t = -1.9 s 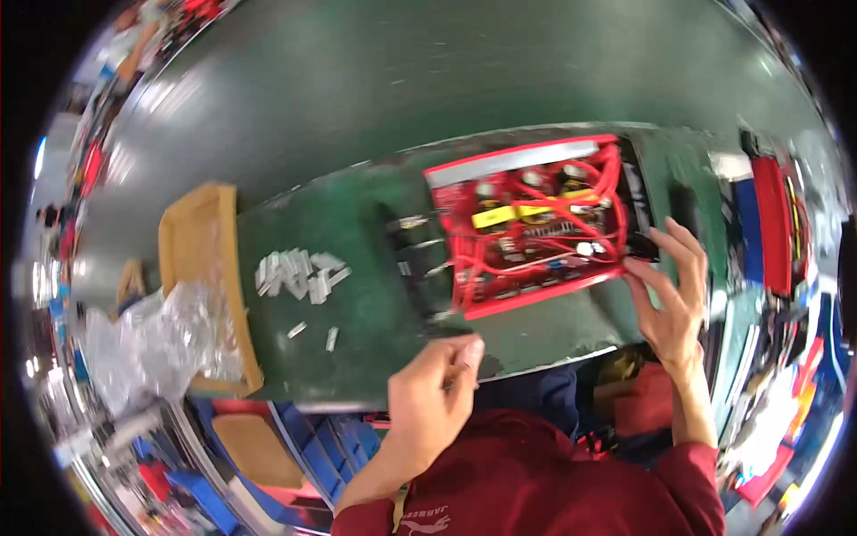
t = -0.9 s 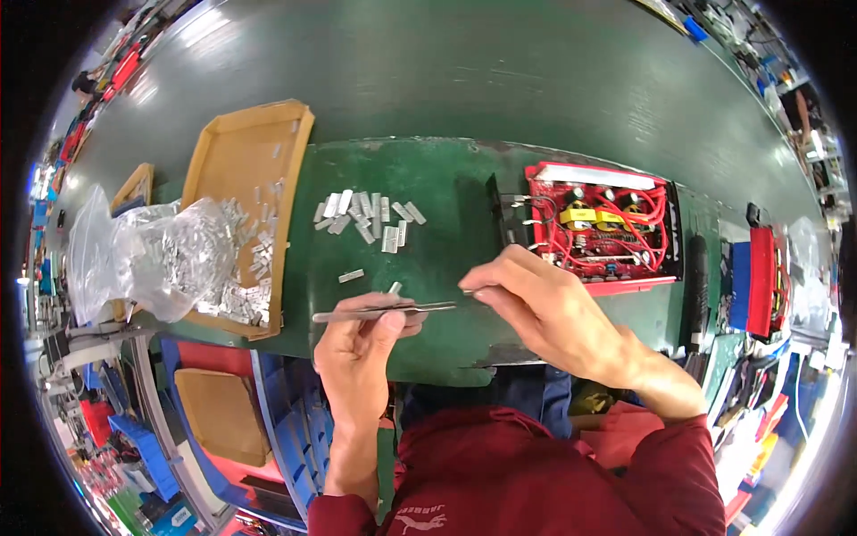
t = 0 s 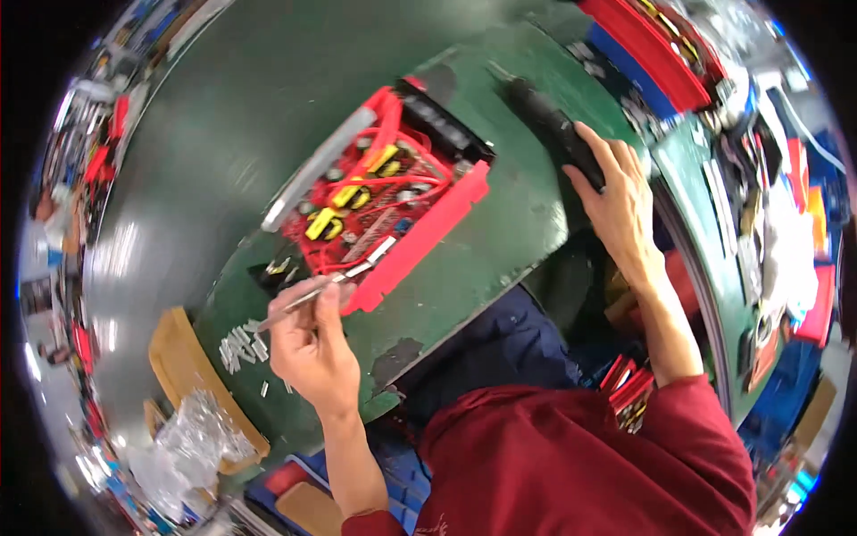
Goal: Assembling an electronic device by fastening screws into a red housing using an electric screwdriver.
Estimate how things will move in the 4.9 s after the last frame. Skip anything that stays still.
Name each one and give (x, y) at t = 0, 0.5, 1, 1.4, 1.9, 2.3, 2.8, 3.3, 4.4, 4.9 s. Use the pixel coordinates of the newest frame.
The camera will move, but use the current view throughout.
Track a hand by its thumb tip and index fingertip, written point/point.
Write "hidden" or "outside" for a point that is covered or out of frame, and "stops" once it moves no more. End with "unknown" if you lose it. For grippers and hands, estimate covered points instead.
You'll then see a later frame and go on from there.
black electric screwdriver: (556, 130) (475, 340) (458, 329) (462, 326) (479, 341) (487, 324) (492, 333) (488, 333) (550, 134) (507, 126)
metal tweezers: (311, 295) (299, 281) (294, 285) (291, 278) (334, 296) (362, 279) (375, 269) (411, 306) (267, 399) (304, 396)
small flat metal piece: (382, 249) (336, 256) (332, 259) (336, 250) (375, 239) (406, 230) (397, 236) hidden hidden hidden
small flat metal piece: (264, 389) (264, 389) (264, 389) (264, 389) (264, 389) (264, 389) (264, 389) (264, 389) (266, 383) (315, 373)
left hand: (319, 292)/(310, 285) (310, 271)/(298, 265) (309, 271)/(296, 267) (308, 267)/(298, 257) (343, 288)/(334, 279) (361, 282)/(356, 268) (379, 291)/(374, 263) (390, 289)/(386, 252) (267, 392)/(257, 388) (318, 381)/(300, 371)
right hand: (568, 176)/(579, 132) (494, 380)/(491, 351) (501, 347)/(481, 342) (505, 334)/(478, 344) (501, 335)/(491, 385) (526, 323)/(490, 365) (537, 333)/(499, 368) (529, 335)/(498, 362) (585, 173)/(587, 148) (340, 383)/(308, 365)

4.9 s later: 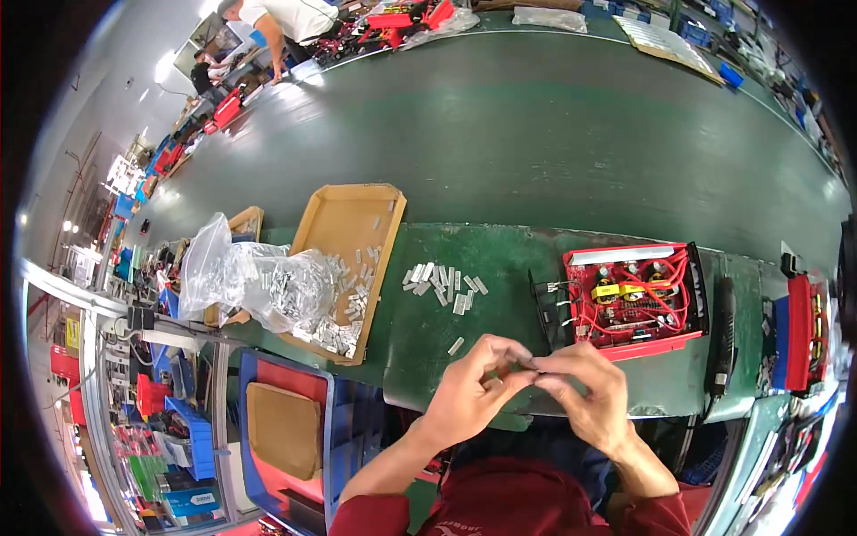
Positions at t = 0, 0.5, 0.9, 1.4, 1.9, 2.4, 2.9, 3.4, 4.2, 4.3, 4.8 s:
black electric screwdriver: (723, 335) (723, 335) (723, 335) (723, 328) (664, 426) (582, 429) (587, 424) (586, 426) (588, 432) (590, 434) (583, 432)
metal tweezers: (498, 373) (535, 346) (553, 340) (552, 332) (540, 319) (538, 310) (537, 309) (540, 311) (540, 327) (546, 329) (542, 319)
small flat metal piece: (529, 367) (585, 354) (608, 356) (612, 339) (591, 330) (574, 326) (575, 324) (578, 327) (584, 339) stops
left hand: (524, 374)/(517, 355) (544, 329)/(552, 347) (563, 343)/(556, 332) (563, 336)/(558, 325) (546, 318)/(542, 307) (551, 311)/(544, 299) (552, 312)/(544, 298) (556, 312)/(546, 298) (550, 329)/(547, 317) (554, 330)/(549, 317) (553, 318)/(545, 303)
right hand: (541, 388)/(542, 359) (610, 365)/(614, 355) (611, 364)/(614, 353) (722, 370)/(738, 355) (626, 467)/(645, 449) (562, 474)/(581, 438) (584, 458)/(576, 438) (597, 454)/(576, 439) (605, 451)/(573, 455) (607, 454)/(576, 454) (598, 460)/(581, 446)

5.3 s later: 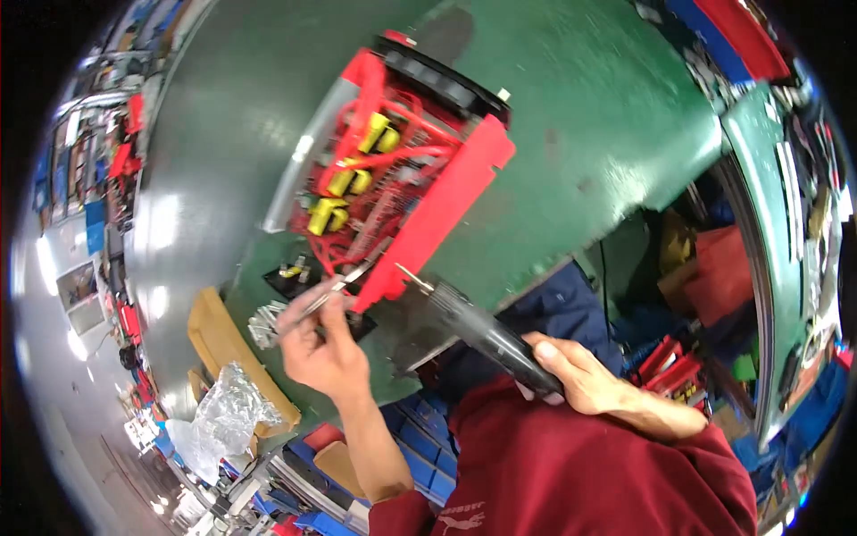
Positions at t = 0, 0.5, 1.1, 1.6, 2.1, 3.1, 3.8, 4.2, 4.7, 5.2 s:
red electronic device with open housing: (386, 174) (386, 174) (414, 171) (368, 122) (187, 208) stops
red electronic device with open housing: (745, 33) (745, 33) (745, 33) (745, 33) hidden (347, 271) (340, 252) (348, 231) (355, 240) (328, 243)
black electric screwdriver: (493, 338) (508, 338) (515, 344) (507, 284) (584, 49) stops
metal tweezers: (319, 303) (297, 354) (411, 337) (308, 224) (306, 259) (306, 327) (369, 340) (388, 334) (337, 357) (347, 348)
small flat metal piece: (359, 271) (369, 251) hidden hidden hidden hidden hidden hidden hidden hidden
left hand: (326, 295)/(310, 288) (306, 332)/(316, 317) (386, 309)/(376, 271) (314, 192)/(292, 186) (272, 178)/(257, 170) (305, 307)/(291, 284) (391, 312)/(340, 319) (401, 304)/(352, 316) (361, 328)/(325, 308) (362, 320)/(318, 298)
right hand: (536, 341)/(502, 358) (533, 375)/(509, 367) (549, 344)/(521, 370) (542, 276)/(519, 306) unknown

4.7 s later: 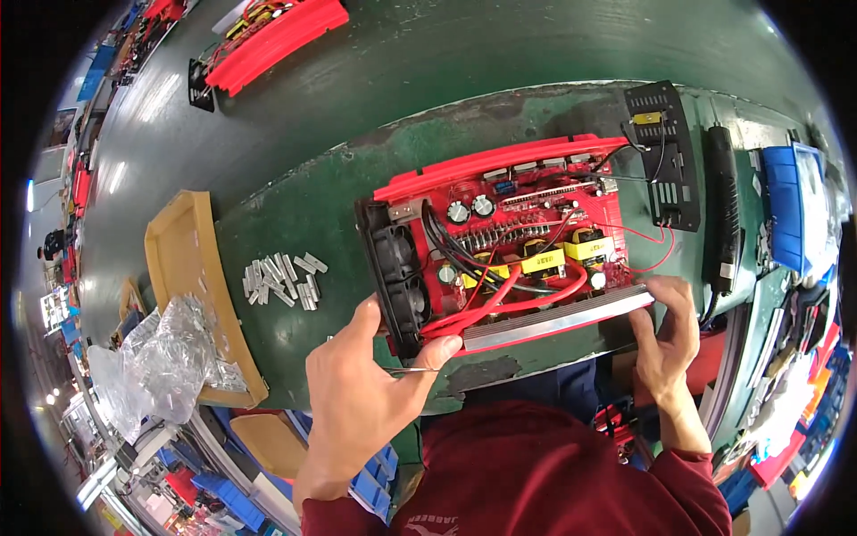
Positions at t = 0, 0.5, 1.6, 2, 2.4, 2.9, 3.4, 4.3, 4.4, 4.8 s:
red electronic device with open housing: (502, 252) (511, 251) (522, 229) stops
metal tweezers: (406, 370) (423, 362) (312, 374) (336, 364) (335, 331) (273, 309) (258, 332) (236, 369) (235, 369) (246, 379)
small flat metal piece: hidden hidden (337, 341) (348, 332) (345, 291) (295, 295) (295, 295) hidden hidden hidden
left hand: (453, 346)/(403, 303) (459, 339)/(398, 287) (318, 348)/(307, 336) (338, 348)/(324, 338) (345, 317)/(326, 309) (273, 311)/(261, 297) (294, 338)/(279, 321) (234, 369)/(228, 364) (232, 369)/(225, 363) (250, 371)/(241, 371)
right hand: (633, 309)/(651, 282) (553, 347)/(544, 316) (676, 288)/(689, 263) (658, 327)/(671, 307) (444, 364)/(423, 368) (299, 276)/(282, 273) (309, 286)/(291, 286) (246, 309)/(244, 300) (254, 303)/(250, 293) (301, 301)/(274, 299)

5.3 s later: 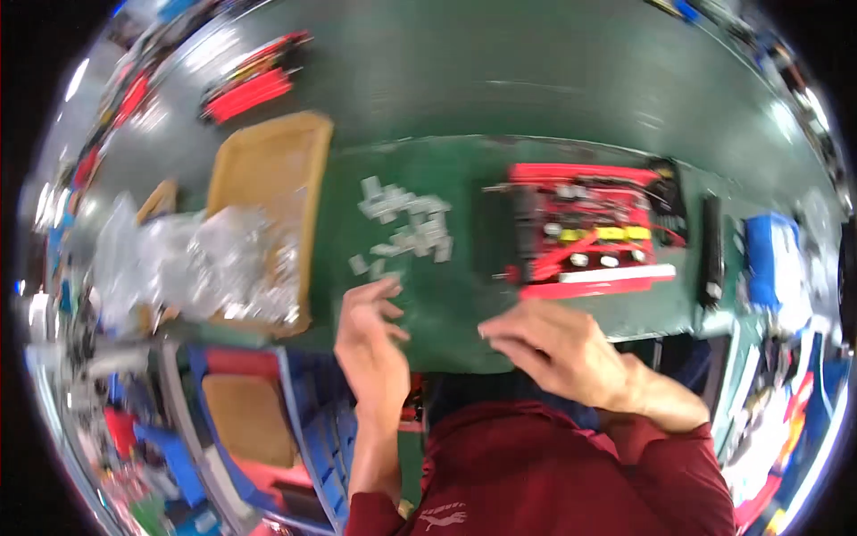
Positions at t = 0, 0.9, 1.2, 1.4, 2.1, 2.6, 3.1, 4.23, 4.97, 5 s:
red electronic device with open housing: (589, 230) (589, 230) (592, 223) (570, 225) (591, 226) stops
black electric screwdriver: (711, 249) (711, 249) (711, 249) (711, 249) (711, 249) (711, 249) (610, 365) (606, 363) (616, 382) (617, 382)
metal tweezers: (366, 302) (575, 279) (536, 265) (530, 272) (597, 291) (601, 273) (588, 231) (584, 227) (601, 280) (602, 281)
small flat metal piece: (485, 335) (616, 301) (580, 273) (577, 266) hidden hidden hidden hidden hidden hidden
left hand: (357, 304)/(391, 289) (589, 282)/(572, 267) (554, 271)/(543, 260) (540, 273)/(538, 260) (582, 289)/(591, 275) (605, 265)/(617, 256) (595, 239)/(591, 229) (590, 234)/(584, 221) (600, 279)/(610, 262) (601, 280)/(610, 263)
right hand: (501, 341)/(492, 327) (620, 310)/(618, 297) (610, 302)/(635, 267) (596, 297)/(619, 258) (690, 151)/(682, 128) (697, 283)/(720, 262) (589, 411)/(603, 372) (615, 377)/(570, 385) (635, 392)/(574, 419) (639, 390)/(573, 420)

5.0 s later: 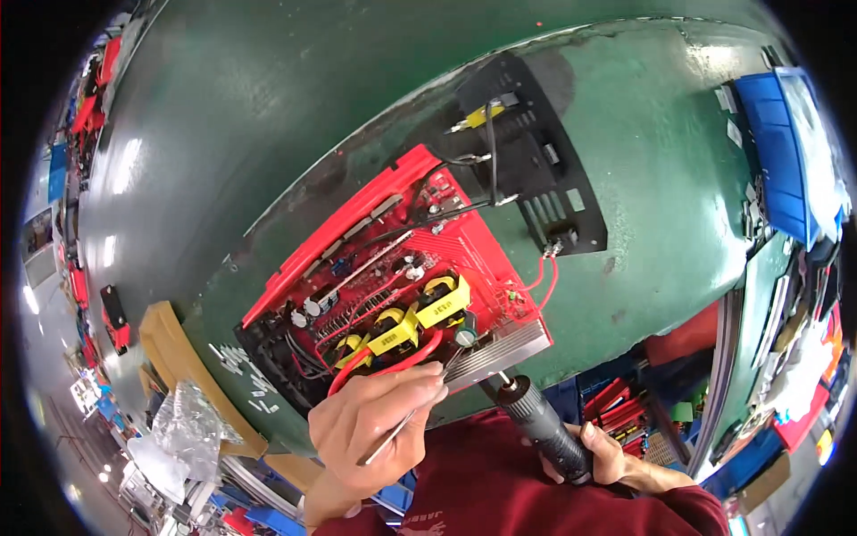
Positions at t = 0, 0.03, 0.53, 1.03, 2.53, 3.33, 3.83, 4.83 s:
red electronic device with open housing: (395, 288) (395, 288) (395, 288) (395, 288) (395, 288) (381, 204) outside hidden
black electric screwdriver: (545, 429) (546, 430) (543, 429) (538, 426) (594, 416) (728, 274) (728, 274) hidden
left hand: (430, 382)/(417, 380) (432, 383)/(419, 381) (436, 386)/(435, 382) (436, 389)/(422, 384) (388, 423)/(379, 402) (268, 399)/(276, 394) (290, 386)/(302, 385) (278, 475)/(279, 462)
right hand: (584, 424)/(528, 441) (588, 422)/(526, 443) (592, 422)/(521, 448) (559, 459)/(530, 454) (572, 445)/(577, 415) (449, 295)/(436, 274) (470, 3)/outside (385, 186)/(361, 180)

